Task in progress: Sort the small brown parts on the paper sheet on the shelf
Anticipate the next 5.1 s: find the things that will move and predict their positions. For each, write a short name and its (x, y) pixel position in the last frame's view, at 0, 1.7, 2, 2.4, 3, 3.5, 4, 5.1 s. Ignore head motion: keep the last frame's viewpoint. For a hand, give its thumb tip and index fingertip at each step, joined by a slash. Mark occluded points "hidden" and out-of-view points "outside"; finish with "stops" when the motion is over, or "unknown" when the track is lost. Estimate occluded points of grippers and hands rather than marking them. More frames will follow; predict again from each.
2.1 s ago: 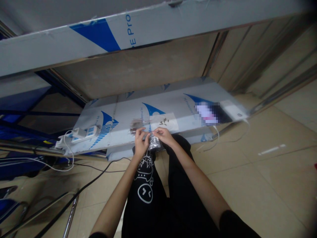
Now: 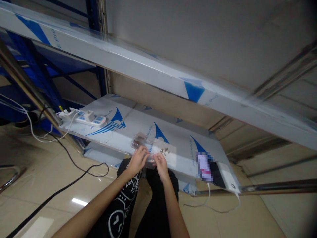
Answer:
clear empty zip bag: (150, 161) (149, 150) stops
left hand: (148, 155)/(150, 155) (141, 152)/(143, 148) (141, 152)/(143, 149) (141, 152)/(143, 147) (142, 153)/(143, 151) (142, 152)/(143, 149) (141, 151)/(142, 148) (138, 152)/(143, 148)
right hand: (155, 155)/(155, 158) (152, 151)/(152, 147) (154, 153)/(151, 150) (155, 154)/(152, 152) (155, 154)/(152, 152) (154, 155)/(151, 153) stops

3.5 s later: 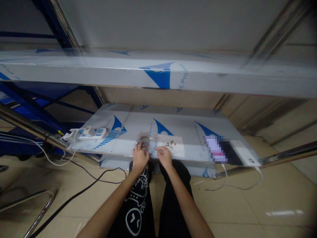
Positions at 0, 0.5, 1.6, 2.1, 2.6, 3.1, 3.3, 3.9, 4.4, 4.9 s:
left hand: (146, 151)/(147, 148) (145, 151)/(146, 147) (143, 153)/(147, 147) (143, 153)/(146, 146) (144, 152)/(147, 147) (143, 152)/(146, 142) (145, 152)/(149, 140) (150, 155)/(157, 147) (152, 153)/(157, 148) (155, 152)/(159, 147)
right hand: (159, 151)/(155, 150) (158, 151)/(155, 150) (158, 152)/(153, 151) (157, 152)/(153, 151) (157, 152)/(153, 151) (157, 153)/(153, 152) (156, 151)/(153, 150) (159, 144)/(156, 141) (162, 142)/(159, 138) (160, 149)/(161, 151)

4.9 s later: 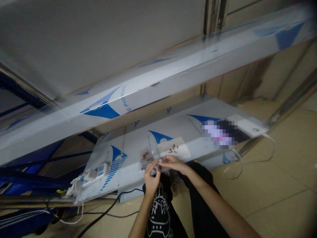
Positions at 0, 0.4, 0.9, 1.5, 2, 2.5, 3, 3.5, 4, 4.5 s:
left hand: (157, 167)/(160, 160) (153, 163)/(153, 158) (149, 161)/(148, 154) (152, 162)/(151, 157) (146, 160)/(146, 156) (151, 165)/(149, 159) (142, 164)/(143, 158) (140, 170)/(142, 165) (147, 165)/(142, 160) (147, 162)/(146, 159)
right hand: (160, 163)/(163, 163) (167, 160)/(167, 158) (175, 153)/(175, 151) (175, 150)/(174, 150) (174, 150)/(174, 150) (173, 150)/(174, 151) (172, 151)/(172, 152) (171, 152)/(171, 152) stops

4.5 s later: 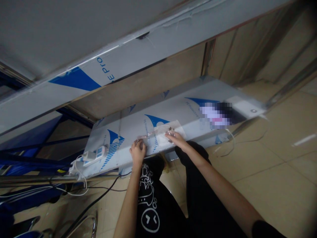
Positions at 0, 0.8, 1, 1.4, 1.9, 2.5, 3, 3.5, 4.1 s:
left hand: (144, 144)/(142, 141) (148, 146)/(144, 143) (146, 147)/(144, 143) (146, 148)/(144, 142) (143, 146)/(143, 142) (134, 144)/(134, 143) (137, 144)/(133, 143) (135, 144)/(135, 143) (140, 146)/(142, 140)

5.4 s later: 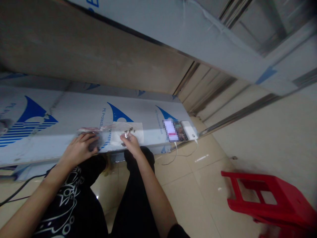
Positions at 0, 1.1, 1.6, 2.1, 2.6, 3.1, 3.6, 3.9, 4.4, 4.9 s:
small zip bag of brown parts: hidden (83, 141) (80, 142) (80, 143) (96, 148) (123, 157) (118, 159) (115, 159) (113, 159) (124, 159)
left hand: (97, 147)/(99, 138) (83, 145)/(89, 141) (82, 140)/(82, 135) (78, 140)/(73, 133) (101, 148)/(102, 141) (125, 162)/(123, 163) (116, 157)/(115, 158) (116, 156)/(116, 156) (111, 158)/(112, 156) (124, 153)/(125, 158)
right hand: (120, 137)/(121, 137) (117, 138)/(118, 139) (93, 149)/(94, 140) (84, 148)/(85, 140) (101, 142)/(98, 139) (126, 147)/(125, 142) (123, 154)/(122, 150) (120, 151)/(120, 145) (119, 151)/(119, 144) (126, 153)/(121, 156)

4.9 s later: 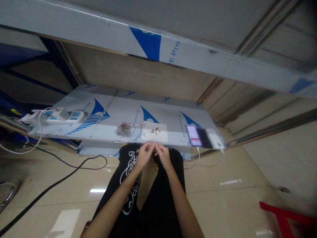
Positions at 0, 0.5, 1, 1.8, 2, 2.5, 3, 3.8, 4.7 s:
small zip bag of brown parts: (154, 149) (153, 149) (150, 148) (150, 148) (151, 149) (150, 149) (152, 148) (153, 140) (162, 135)
left hand: (154, 144)/(154, 149) (153, 144)/(153, 149) (150, 142)/(150, 149) (151, 142)/(151, 147) (151, 143)/(151, 147) (150, 144)/(151, 148) (151, 146)/(152, 151) (149, 146)/(150, 149) (144, 140)/(147, 142)
right hand: (156, 145)/(151, 146) (155, 145)/(153, 145) (151, 147)/(150, 144) (151, 147)/(150, 144) (151, 147)/(149, 145) (151, 146)/(149, 146) (153, 146)/(151, 147) (157, 145)/(156, 139) (164, 133)/(168, 128)

